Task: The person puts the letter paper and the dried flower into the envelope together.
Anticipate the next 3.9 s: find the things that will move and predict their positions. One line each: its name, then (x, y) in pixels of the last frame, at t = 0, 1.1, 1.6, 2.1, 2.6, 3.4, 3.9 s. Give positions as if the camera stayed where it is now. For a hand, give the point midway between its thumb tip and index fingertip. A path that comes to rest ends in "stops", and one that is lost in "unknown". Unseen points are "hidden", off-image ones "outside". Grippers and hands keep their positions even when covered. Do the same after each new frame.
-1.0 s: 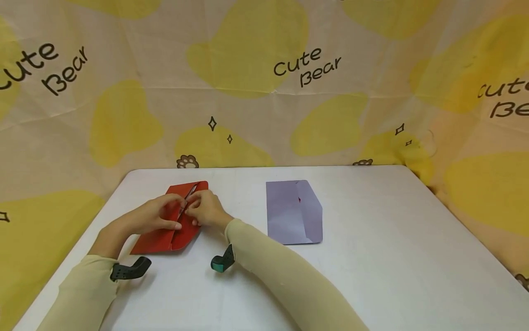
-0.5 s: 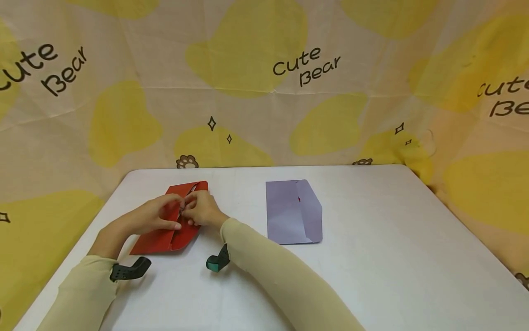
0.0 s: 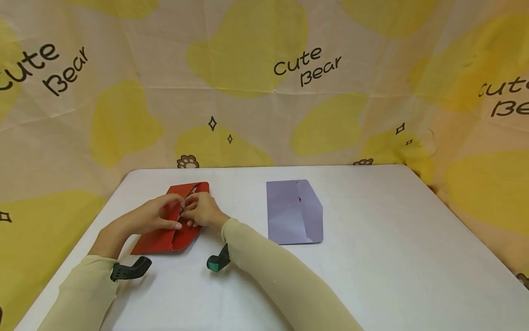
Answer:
right hand: (179, 210) (182, 207) (184, 206) (186, 205) (190, 204) (210, 209) (215, 210)

